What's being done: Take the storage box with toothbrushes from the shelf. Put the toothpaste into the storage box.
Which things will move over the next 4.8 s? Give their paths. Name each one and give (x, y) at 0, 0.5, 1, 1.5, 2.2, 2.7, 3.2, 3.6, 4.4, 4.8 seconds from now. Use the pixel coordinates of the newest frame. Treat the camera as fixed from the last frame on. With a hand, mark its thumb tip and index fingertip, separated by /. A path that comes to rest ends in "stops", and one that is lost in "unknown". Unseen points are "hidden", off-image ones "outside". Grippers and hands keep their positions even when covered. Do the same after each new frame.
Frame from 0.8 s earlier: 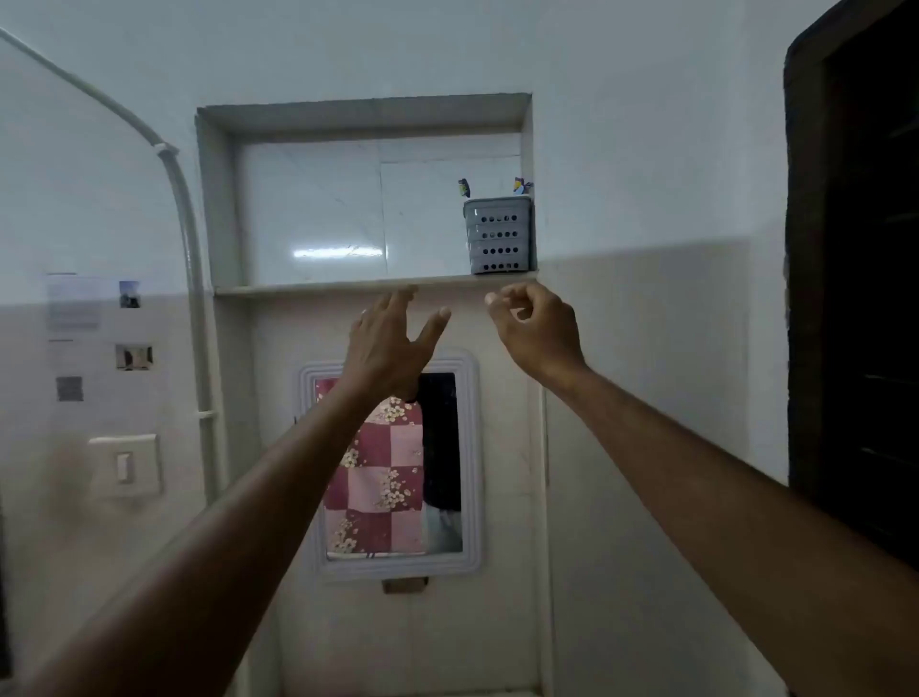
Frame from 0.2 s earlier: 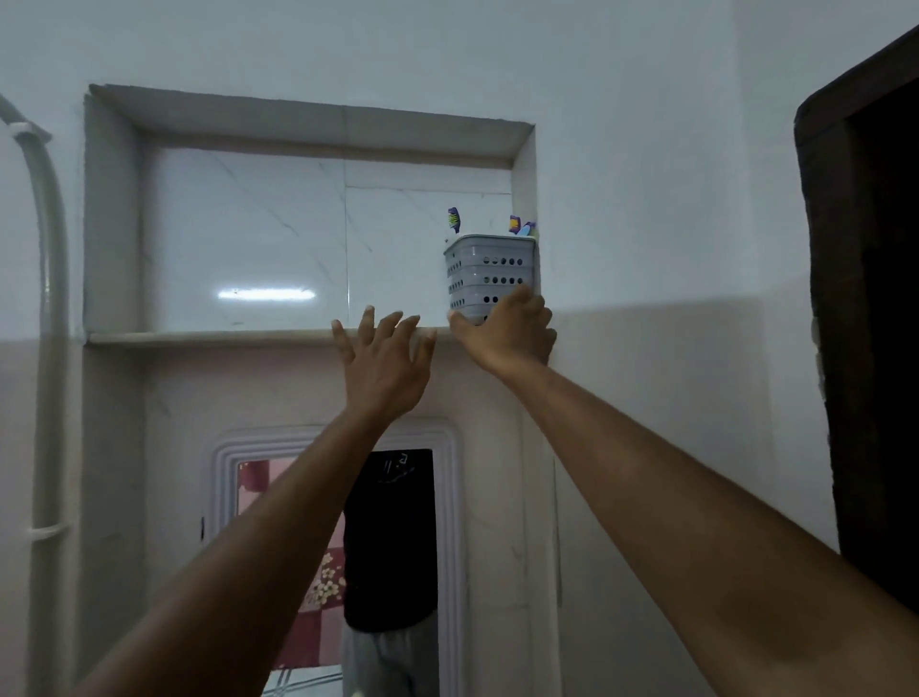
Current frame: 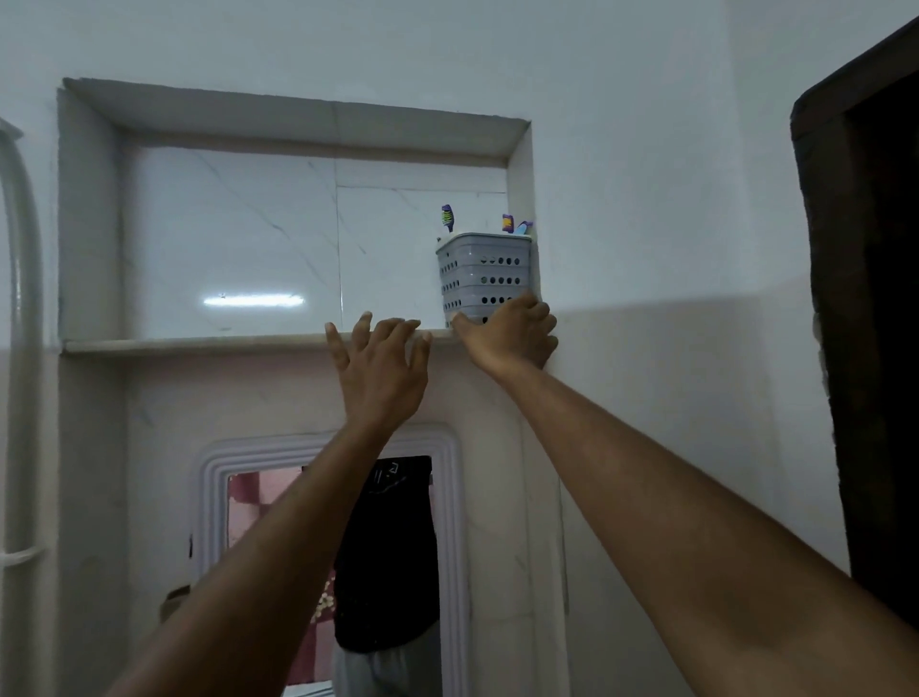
grey perforated storage box with toothbrushes: (487, 277) (514, 326) (546, 677) outside outside outside outside outside outside outside
left hand: (423, 334)/(415, 325) (441, 335)/(416, 317) (443, 669)/(409, 632) outside outside outside outside outside outside outside
right hand: (452, 315)/(526, 302) (466, 317)/(568, 283) (510, 665)/(584, 593) outside outside outside outside outside outside outside

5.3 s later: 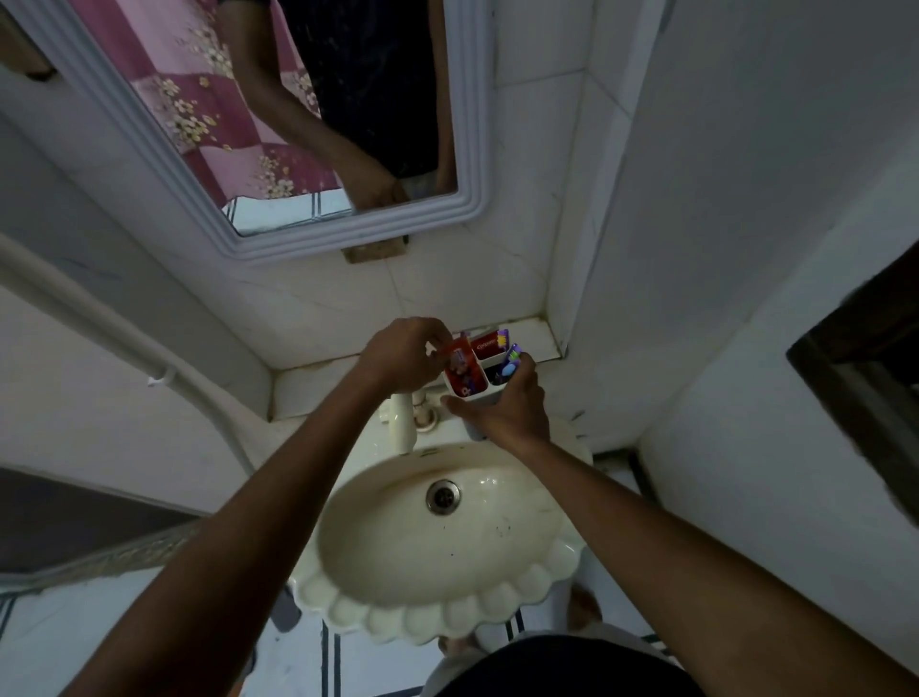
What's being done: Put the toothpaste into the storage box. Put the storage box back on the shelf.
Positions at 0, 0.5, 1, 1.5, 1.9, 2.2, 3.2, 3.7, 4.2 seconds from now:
grey perforated storage box with toothbrushes: (481, 384) (482, 386) (498, 374) (717, 37) hidden hidden hidden hidden hidden
red and blue tube with white cap: (485, 345) (484, 346) (517, 314) hidden hidden hidden hidden hidden hidden
orange-red toothpaste tube: (462, 368) (467, 378) (492, 332) outside hidden hidden hidden hidden hidden
left hand: (449, 352)/(451, 338) (447, 362)/(457, 353) (427, 316)/(415, 302) outside unknown
right hand: (444, 400)/(512, 356) (439, 410)/(508, 360) (467, 368)/(535, 331) outside unknown

